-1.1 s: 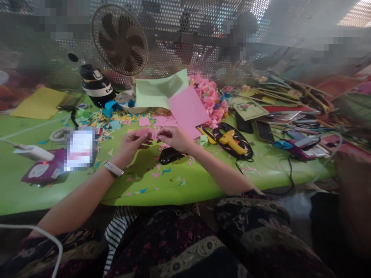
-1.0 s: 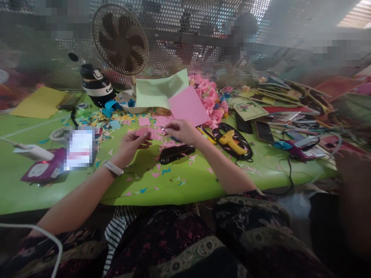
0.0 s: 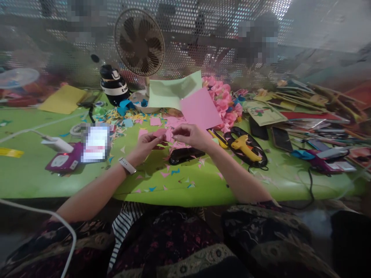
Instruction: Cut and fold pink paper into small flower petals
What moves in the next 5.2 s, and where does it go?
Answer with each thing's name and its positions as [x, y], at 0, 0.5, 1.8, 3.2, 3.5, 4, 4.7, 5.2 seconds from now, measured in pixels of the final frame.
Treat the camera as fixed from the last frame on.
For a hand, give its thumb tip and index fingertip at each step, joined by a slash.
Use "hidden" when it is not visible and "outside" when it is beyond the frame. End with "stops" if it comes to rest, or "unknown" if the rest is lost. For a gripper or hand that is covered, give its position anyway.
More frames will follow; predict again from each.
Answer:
left hand: [166, 136]/[165, 139] [167, 137]/[166, 140] [164, 136]/[164, 138] [166, 138]/[166, 137] [161, 132]/[161, 128] [159, 131]/[159, 126] [164, 137]/[164, 131] [165, 138]/[167, 132]

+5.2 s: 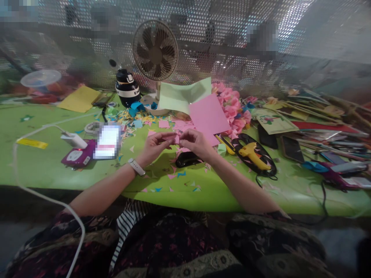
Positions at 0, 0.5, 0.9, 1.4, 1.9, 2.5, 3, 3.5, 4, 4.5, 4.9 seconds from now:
small folded pink paper flower: [177, 138] [178, 143] [178, 144] [177, 146] [176, 146] [174, 146] [173, 141] [174, 139] [173, 135] [173, 137] [175, 139]
left hand: [175, 141]/[176, 134] [176, 142]/[176, 136] [177, 146]/[179, 141] [179, 156]/[180, 142] [179, 153]/[178, 139] [180, 153]/[179, 141] [177, 149]/[177, 133] [176, 145]/[174, 135] [172, 138]/[169, 127] [170, 136]/[168, 128] [172, 140]/[173, 130]
right hand: [179, 143]/[180, 141] [180, 147]/[181, 138] [180, 149]/[177, 139] [181, 150]/[178, 143] [180, 149]/[177, 144] [176, 148]/[176, 149] [176, 142]/[179, 145] [178, 142]/[178, 144] [178, 138]/[178, 140] [178, 141]/[178, 143] [178, 138]/[181, 140]

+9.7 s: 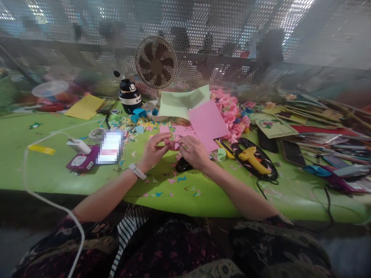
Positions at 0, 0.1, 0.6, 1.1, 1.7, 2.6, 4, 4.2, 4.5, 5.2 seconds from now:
left hand: [172, 145]/[173, 139] [173, 146]/[174, 139] [173, 145]/[173, 140] [172, 143]/[171, 139] [167, 138]/[165, 135] [170, 141]/[171, 137] [166, 139]/[168, 136] [166, 141]/[168, 136] [172, 147]/[174, 140] [170, 142]/[171, 139]
right hand: [180, 145]/[177, 146] [179, 145]/[177, 146] [178, 146]/[175, 145] [178, 147]/[171, 144] [180, 145]/[176, 144] [180, 139]/[179, 139] [182, 138]/[183, 138] [182, 139]/[182, 138] [179, 139]/[179, 139] [183, 135]/[182, 140]

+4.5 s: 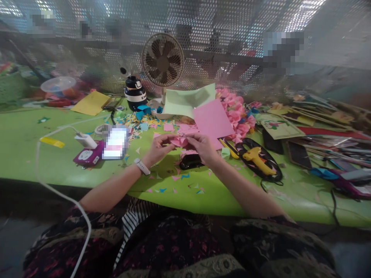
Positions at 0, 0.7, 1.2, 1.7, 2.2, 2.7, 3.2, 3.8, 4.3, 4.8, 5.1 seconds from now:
left hand: [177, 145]/[179, 137] [175, 139]/[176, 136] [175, 139]/[176, 136] [177, 141]/[178, 137] [174, 143]/[180, 139] [175, 144]/[178, 143] [175, 144]/[178, 143] [176, 145]/[175, 148] stops
right hand: [184, 136]/[184, 137] [188, 133]/[187, 137] [188, 133]/[186, 137] [184, 144]/[180, 138] [185, 143]/[177, 140] [185, 142]/[179, 142] [183, 145]/[182, 147] [181, 144]/[181, 146] [180, 147]/[182, 150] [181, 145]/[179, 148] [182, 148]/[178, 149]

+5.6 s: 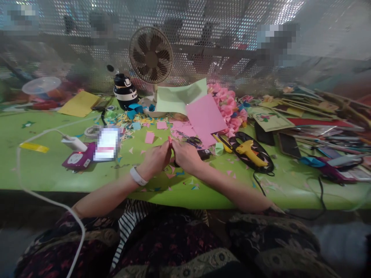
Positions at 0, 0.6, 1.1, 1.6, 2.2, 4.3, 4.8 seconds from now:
left hand: [169, 148]/[170, 148] [167, 140]/[166, 143] [167, 141]/[166, 141] [166, 139]/[166, 139] [164, 138]/[167, 136] [164, 142]/[162, 145] [164, 141]/[159, 146]
right hand: [177, 151]/[172, 144] [179, 141]/[175, 145] [178, 140]/[173, 138] [182, 138]/[176, 138] [182, 135]/[179, 138] unknown

